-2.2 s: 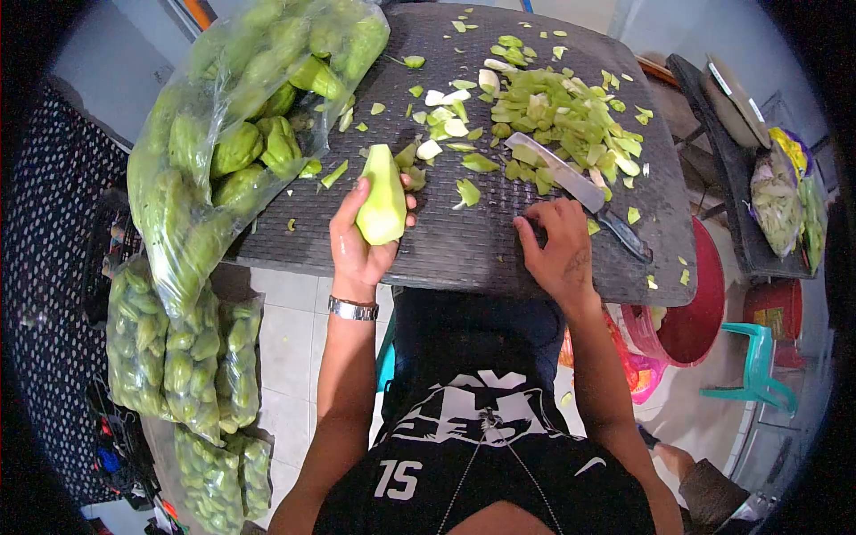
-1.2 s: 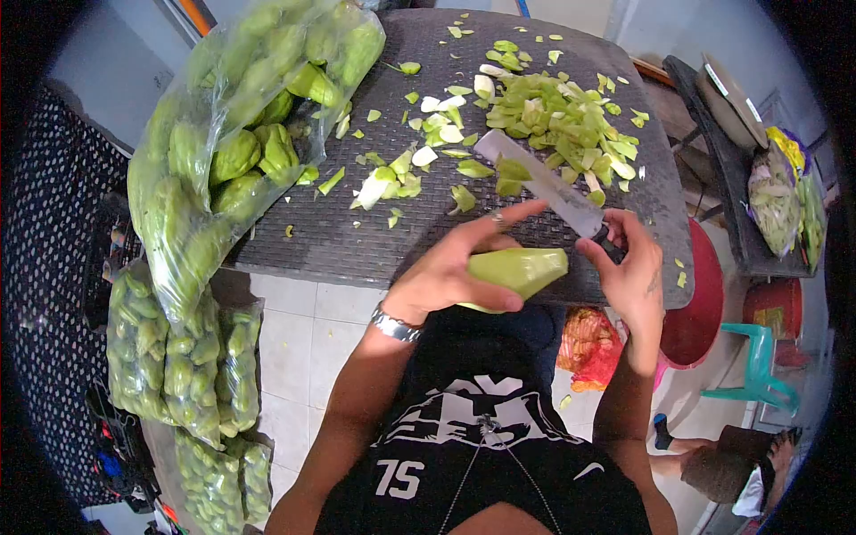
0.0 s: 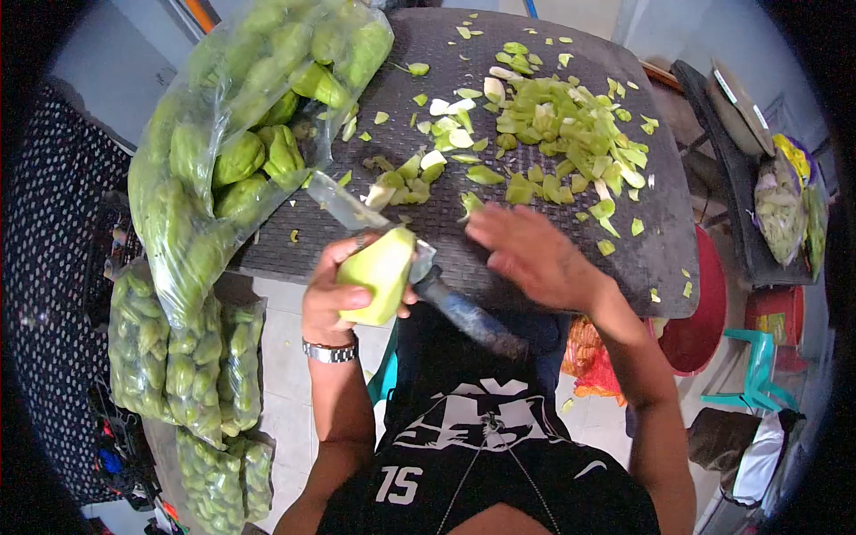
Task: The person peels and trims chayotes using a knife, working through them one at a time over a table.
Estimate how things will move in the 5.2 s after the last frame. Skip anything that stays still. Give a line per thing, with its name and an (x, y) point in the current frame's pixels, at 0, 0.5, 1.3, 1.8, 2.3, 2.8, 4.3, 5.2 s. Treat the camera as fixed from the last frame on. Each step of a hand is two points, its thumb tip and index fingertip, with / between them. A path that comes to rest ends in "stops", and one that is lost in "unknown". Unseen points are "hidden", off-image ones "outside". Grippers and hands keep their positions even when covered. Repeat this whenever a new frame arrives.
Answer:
knife with black handle: (408, 261) (390, 258) (441, 210) (639, 225) (557, 243) (509, 289) (585, 262) (534, 266)
peeled chayote: (376, 277) (357, 279) (450, 255) (451, 239) (473, 236) (497, 234) (470, 236) (473, 242)
left hand: (358, 295)/(398, 239) (338, 303)/(376, 249) (460, 268)/(470, 230) (432, 191)/(460, 195) (460, 194)/(480, 192) (478, 193)/(496, 207) (451, 191)/(470, 201) (454, 199)/(478, 194)
right hand: (497, 262)/(479, 230) (594, 237)/(606, 236) (496, 303)/(492, 224) (592, 270)/(591, 242) (547, 288)/(547, 257) (518, 320)/(545, 248) (604, 249)/(564, 254) (553, 287)/(528, 285)

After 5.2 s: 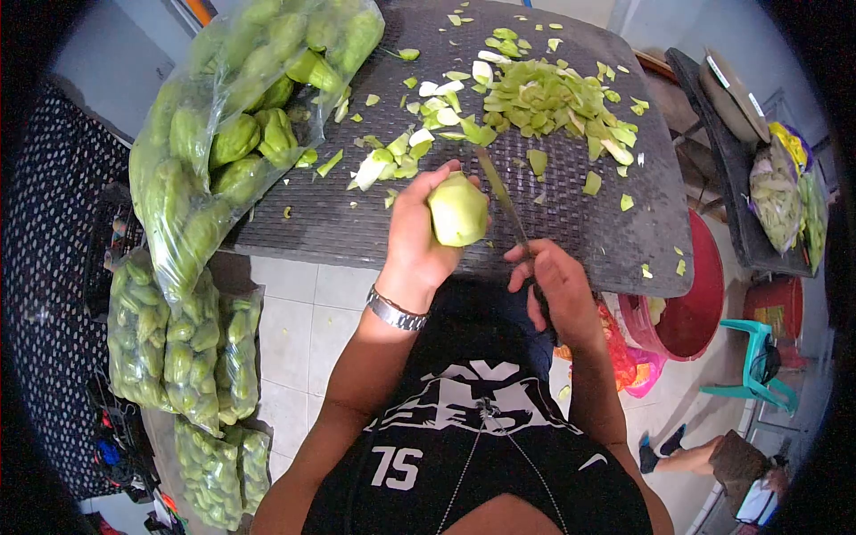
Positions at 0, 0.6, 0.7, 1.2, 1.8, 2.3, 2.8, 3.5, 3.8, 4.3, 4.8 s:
knife with black handle: (516, 230) (489, 233) (491, 232) (492, 227) (488, 238) (474, 250) (474, 257) (474, 241) (471, 246) (451, 260) (447, 274)
peeled chayote: (457, 210) (474, 206) (474, 206) (477, 208) (479, 213) (478, 221) (483, 231) (485, 234) (487, 242) (489, 260) (487, 264)
left hand: (437, 168)/(462, 164) (451, 163)/(468, 164) (453, 163)/(468, 164) (452, 164)/(466, 163) (456, 170)/(471, 167) (457, 181)/(475, 173) (462, 189)/(479, 175) (458, 186)/(478, 175) (466, 190)/(483, 178) (479, 208)/(504, 200) (481, 203)/(505, 200)
right hand: (536, 251)/(513, 253) (498, 264)/(512, 205) (497, 263)/(512, 201) (505, 259)/(512, 201) (496, 264)/(514, 205) (489, 283)/(513, 203) (497, 291)/(518, 205) (495, 282)/(522, 216) (498, 300)/(521, 226) (497, 311)/(512, 230) (503, 319)/(515, 233)

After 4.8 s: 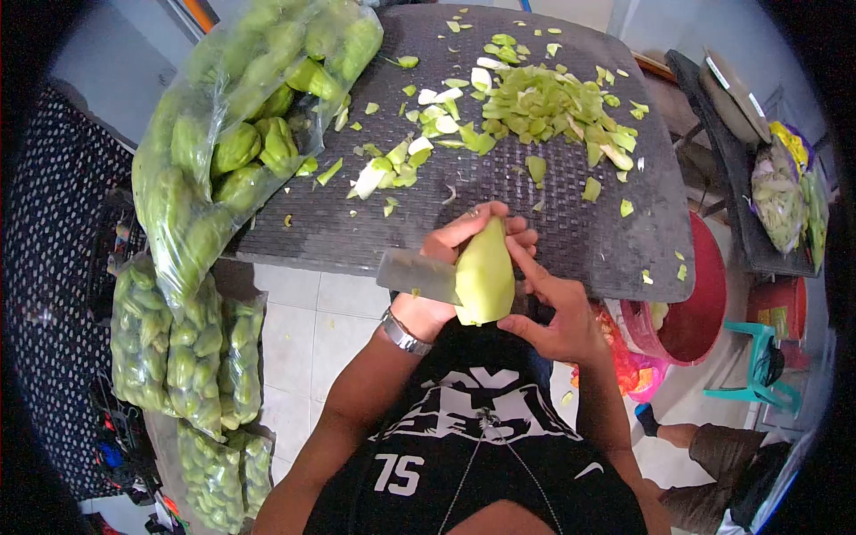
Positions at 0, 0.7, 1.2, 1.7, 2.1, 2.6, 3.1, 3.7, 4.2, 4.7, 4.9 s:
knife with black handle: (444, 282) (465, 272) (522, 266) (461, 227) (440, 234) (526, 264) (537, 261) (667, 194) (579, 201) (488, 234) (467, 255)
peeled chayote: (484, 273) (493, 276) (492, 233) (497, 230) (481, 236) (489, 246) (498, 249) (416, 195) (381, 151) (427, 206) (448, 200)
left hand: (478, 212)/(502, 209) (466, 220)/(487, 221) (507, 267)/(492, 200) (516, 242)/(495, 198) (506, 255)/(488, 200) (513, 269)/(496, 218) (519, 266)/(508, 229) (418, 180)/(427, 183) (387, 147)/(377, 133) (411, 166)/(431, 160) (425, 174)/(456, 170)
right hand: (500, 327)/(512, 241) (502, 317)/(511, 245) (515, 290)/(537, 209) (510, 282)/(530, 214) (522, 293)/(517, 226) (525, 289)/(536, 215) (539, 286)/(578, 197) (645, 211)/(672, 169) (584, 236)/(608, 197) (497, 270)/(521, 215) (473, 279)/(506, 201)

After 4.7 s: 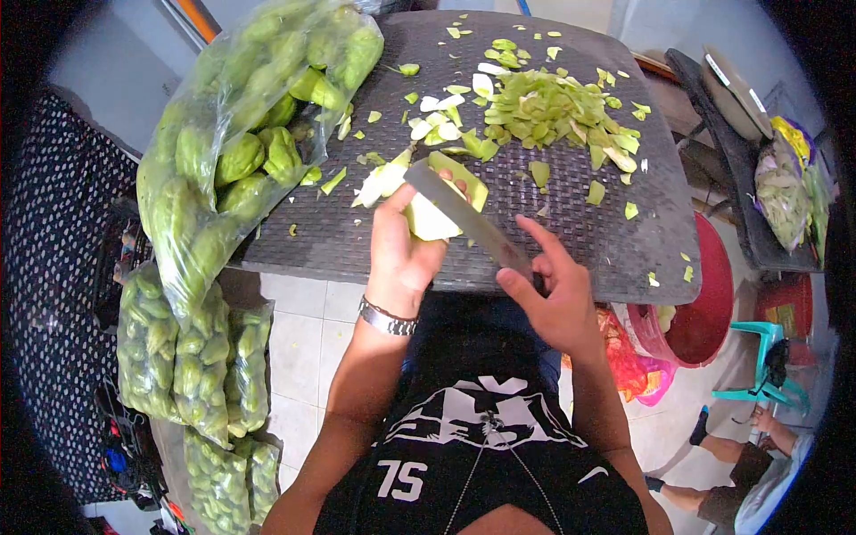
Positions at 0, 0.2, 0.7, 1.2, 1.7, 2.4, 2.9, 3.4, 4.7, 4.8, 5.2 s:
knife with black handle: (492, 241) (471, 262) (458, 230) (563, 235) (517, 275) (511, 283) (506, 281) (514, 282) (493, 271) (490, 270) (478, 260)
peeled chayote: (431, 214) (452, 207) (463, 222) (437, 207) (440, 203) (450, 204) (454, 206) (454, 207) (443, 206) (446, 208) (449, 210)
left hand: (413, 174)/(433, 167) (428, 181)/(459, 177) (437, 195)/(458, 189) (396, 171)/(448, 168) (403, 162)/(447, 163) (414, 160)/(464, 171) (418, 167)/(470, 177) (415, 169)/(468, 172) (391, 174)/(445, 173) (392, 178)/(447, 175) (387, 194)/(451, 179)
right hand: (501, 276)/(525, 221) (478, 287)/(509, 207) (476, 270)/(499, 202) (583, 217)/(539, 241) (528, 303)/(533, 246) (520, 310)/(523, 256) (516, 311)/(519, 255) (521, 310)/(523, 258) (516, 314)/(513, 273) (514, 313)/(511, 272) (497, 302)/(501, 259)

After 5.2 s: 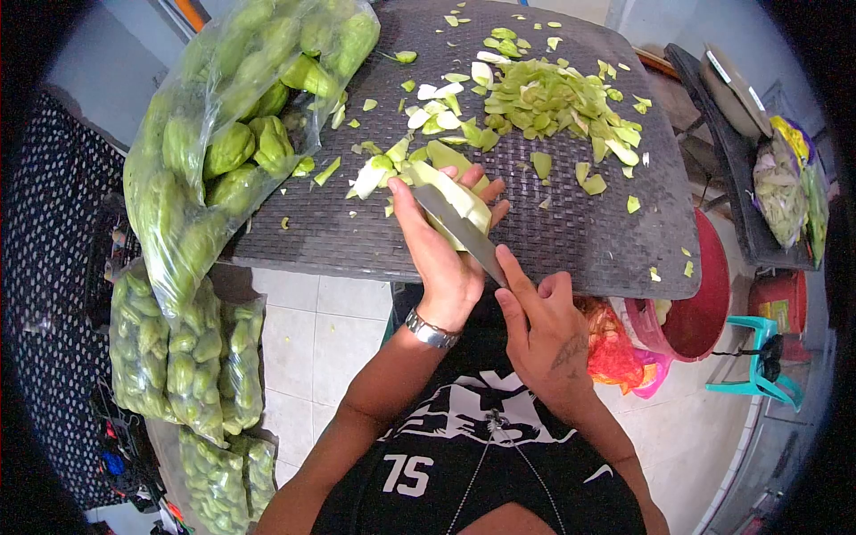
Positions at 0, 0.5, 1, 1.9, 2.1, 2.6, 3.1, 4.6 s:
knife with black handle: (481, 254) (585, 197) (589, 235) (592, 235) (593, 234) (593, 236) (575, 221) (543, 201)
peeled chayote: (451, 202) (449, 215) (474, 121) hidden hidden hidden hidden hidden
peeled chayote half: (448, 156) (448, 156) (448, 156) (466, 192) (467, 193) (456, 245) (464, 259) (488, 203)
left hand: (386, 185)/(453, 170) (435, 189)/(464, 181) (462, 94)/(466, 93) (437, 191)/(487, 175) (438, 200)/(483, 177) (442, 285)/(486, 231) (490, 264)/(485, 238) (465, 164)/(477, 165)
right hand: (501, 298)/(505, 254) (600, 223)/(604, 202) (594, 242)/(583, 249) (590, 241)/(580, 246) (590, 244)/(579, 247) (589, 245)/(580, 249) (567, 264)/(584, 225) (529, 210)/(508, 237)

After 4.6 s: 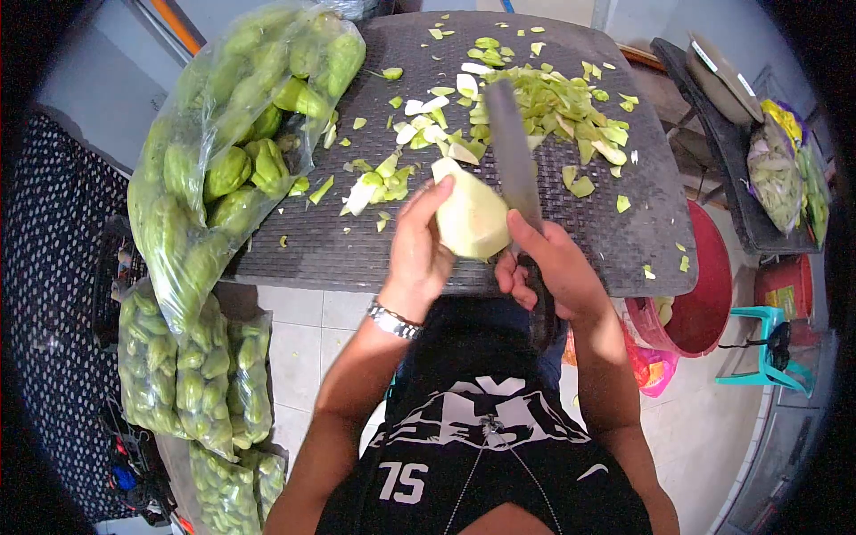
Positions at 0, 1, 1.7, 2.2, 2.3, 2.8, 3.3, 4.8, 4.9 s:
knife with black handle: (523, 207) (517, 281) (514, 287) (508, 287) (505, 287) (527, 271) (486, 268) (478, 266) (477, 264)
peeled chayote half: (469, 213) (439, 208) (443, 207) (447, 205) (445, 206) (447, 209) (433, 197) (432, 204) (434, 205)
left hand: (446, 177)/(459, 177) (402, 166)/(448, 166) (403, 164)/(451, 166) (411, 163)/(463, 166) (410, 164)/(462, 167) (406, 173)/(449, 171) (390, 168)/(425, 164) (373, 191)/(412, 178) (375, 191)/(417, 179)
right hand: (509, 217)/(493, 245) (534, 316)/(533, 258) (529, 320)/(528, 266) (524, 316)/(518, 263) (519, 317)/(514, 264) (532, 304)/(540, 245) (543, 327)/(509, 284) (515, 319)/(474, 279) (514, 314)/(476, 273)

